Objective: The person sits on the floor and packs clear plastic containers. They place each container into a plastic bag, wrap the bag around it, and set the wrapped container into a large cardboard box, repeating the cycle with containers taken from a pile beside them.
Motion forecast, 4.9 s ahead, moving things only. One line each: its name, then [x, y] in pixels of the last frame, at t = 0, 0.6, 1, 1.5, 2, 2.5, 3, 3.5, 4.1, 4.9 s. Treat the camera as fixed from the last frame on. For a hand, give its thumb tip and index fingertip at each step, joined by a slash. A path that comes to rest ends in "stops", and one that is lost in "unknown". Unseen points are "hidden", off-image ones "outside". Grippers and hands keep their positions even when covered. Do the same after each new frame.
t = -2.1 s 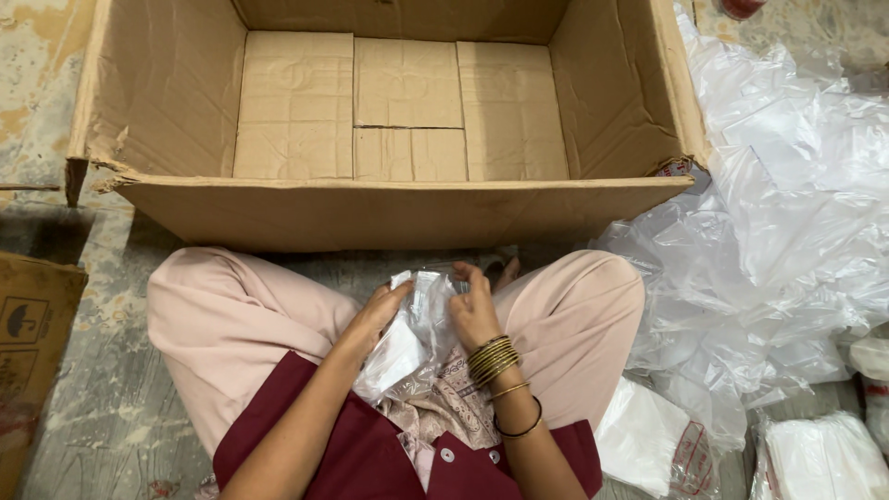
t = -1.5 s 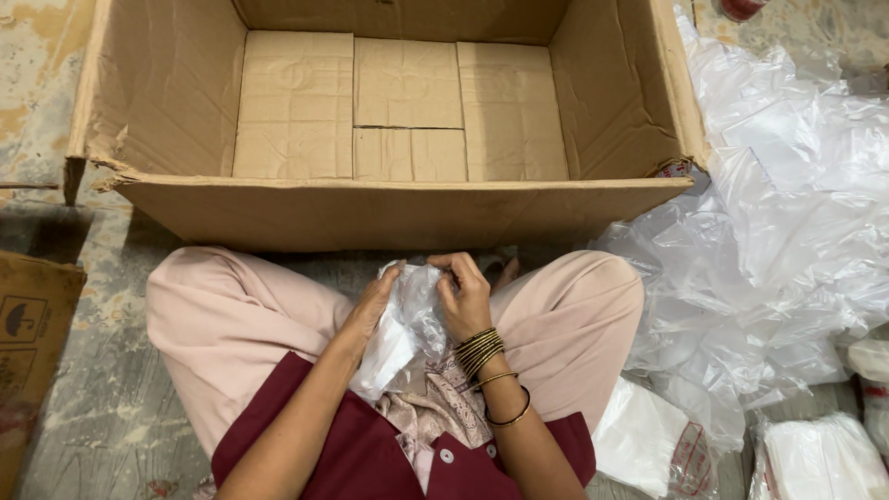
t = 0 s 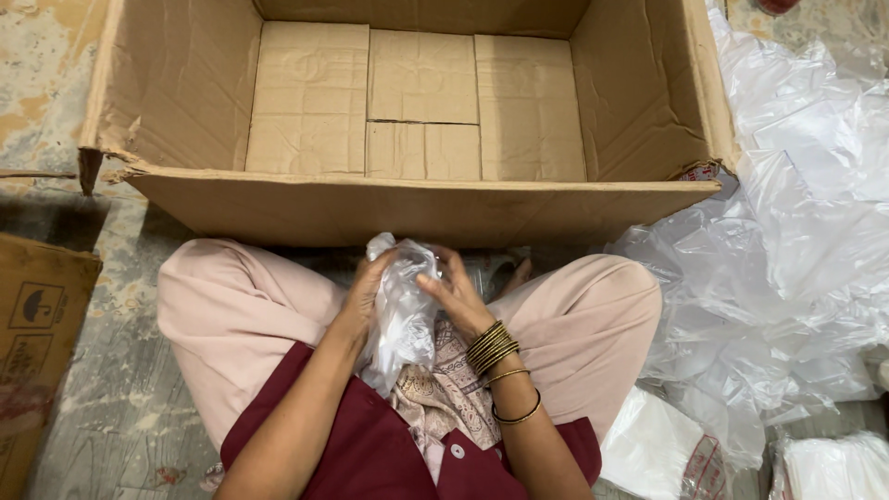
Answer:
bunch of white plastic bags: [397, 317] [384, 332] [389, 335] [383, 335] [377, 331] [390, 319] [395, 323] [394, 319] [373, 327] [368, 265]
thin clear plastic bag: hidden [449, 281] [434, 281] [434, 268] [415, 280] [370, 274] [371, 278] [403, 275] [453, 287] [391, 324]
left hand: [396, 253]/[408, 250] [411, 289]/[412, 275] [405, 275]/[406, 263] [411, 288]/[416, 266] [388, 264]/[405, 263] [388, 266]/[399, 252] [392, 261]/[402, 248] [386, 255]/[393, 245] [391, 260]/[396, 251] [385, 263]/[393, 252]
right hand: [424, 280]/[431, 250] [485, 253]/[461, 247] [463, 256]/[442, 244] [472, 251]/[452, 246] [452, 256]/[443, 265] [420, 287]/[425, 282] [415, 290]/[422, 282] [432, 279]/[439, 264] [472, 265]/[462, 248] [442, 305]/[435, 316]

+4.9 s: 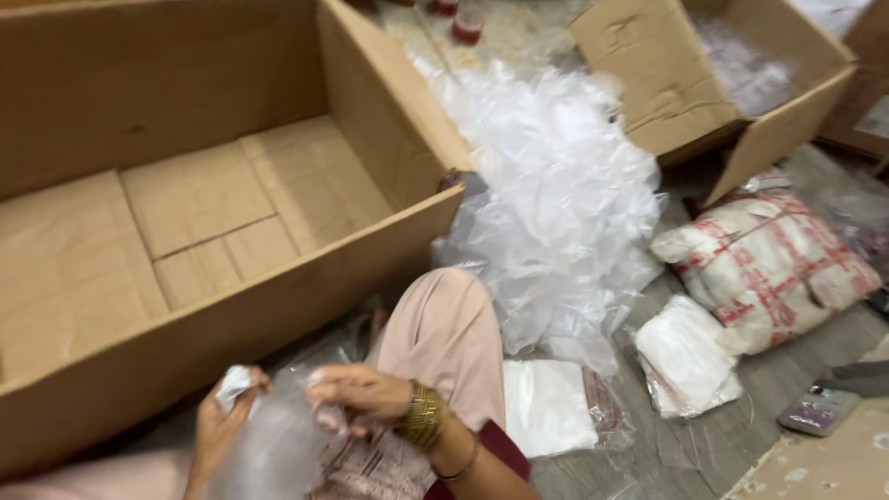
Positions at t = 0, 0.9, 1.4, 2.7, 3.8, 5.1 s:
bunch of white plastic bags: [239, 396] [298, 425] [300, 425] [297, 457] [310, 433] [302, 452]
thin clear plastic bag: hidden hidden hidden [326, 374] [319, 366] [275, 379]
left hand: [258, 382]/[262, 367] [285, 363]/[290, 362] [290, 362]/[292, 367] [285, 375]/[291, 383] [289, 353]/[276, 354] [276, 363]/[283, 353]
right hand: [326, 390]/[325, 405] [314, 358]/[320, 322] [314, 362]/[323, 371] [344, 327]/[348, 342] [316, 375]/[312, 362] [328, 360]/[313, 341]

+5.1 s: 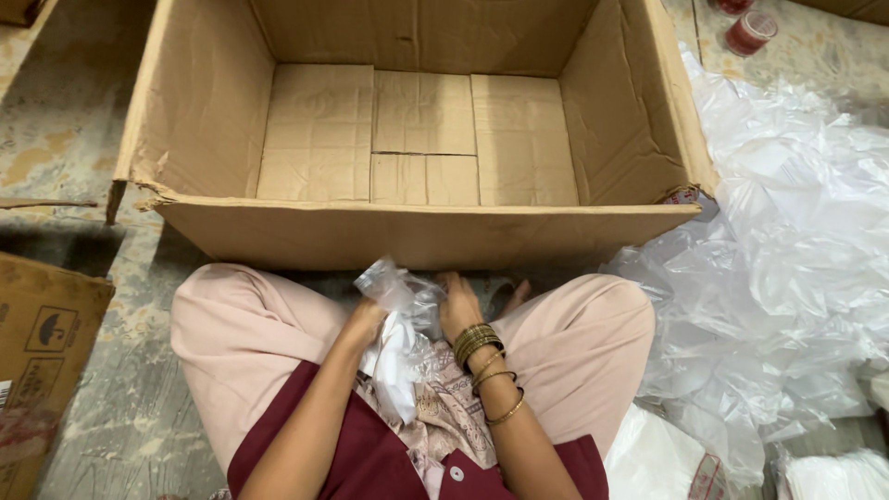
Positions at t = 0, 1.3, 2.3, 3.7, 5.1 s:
bunch of white plastic bags: [394, 361] [353, 352] [463, 340] hidden [723, 479]
thin clear plastic bag: [400, 292] [589, 377] hidden hidden hidden
red-printed packet of white bags: [664, 458] [664, 458] [664, 458] [622, 464] [538, 388]
left hand: [408, 279]/[416, 274] [388, 290]/[382, 304] [436, 336]/[441, 313] [360, 343]/[374, 333] [424, 394]/[421, 299]
right hand: [445, 300]/[441, 277] [650, 407]/[641, 407] [490, 371]/[474, 352] [570, 444]/[629, 427] [684, 497]/[669, 473]

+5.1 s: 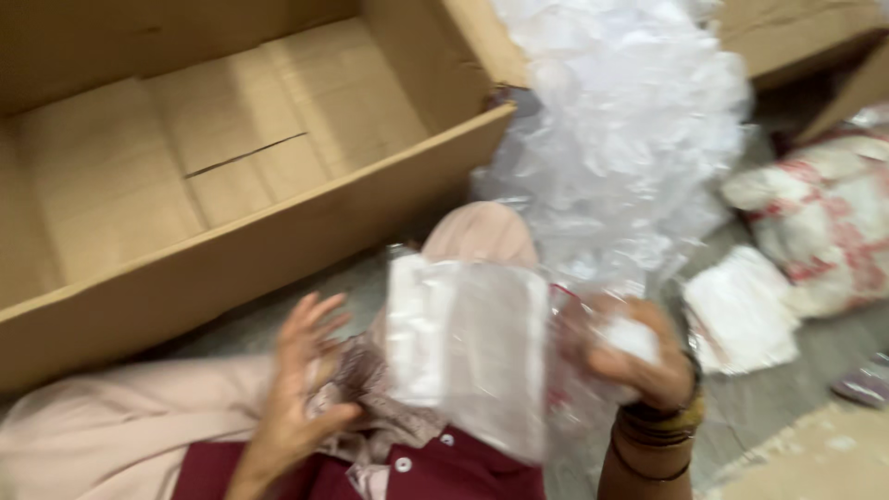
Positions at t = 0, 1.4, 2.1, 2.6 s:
bunch of white plastic bags: [628, 337] [725, 132] [391, 350] [431, 355]
red-printed packet of white bags: [451, 340] [359, 331] [327, 342] [354, 337]
large translucent plastic bag: [497, 358] [664, 97] [573, 2] [573, 2]
left hand: [355, 398]/[313, 309] [319, 352]/[336, 321] [342, 338]/[345, 291] [344, 335]/[315, 318]
right hand: [604, 369]/[588, 353] [677, 142]/[697, 119] [392, 359]/[364, 317] [418, 379]/[420, 353]

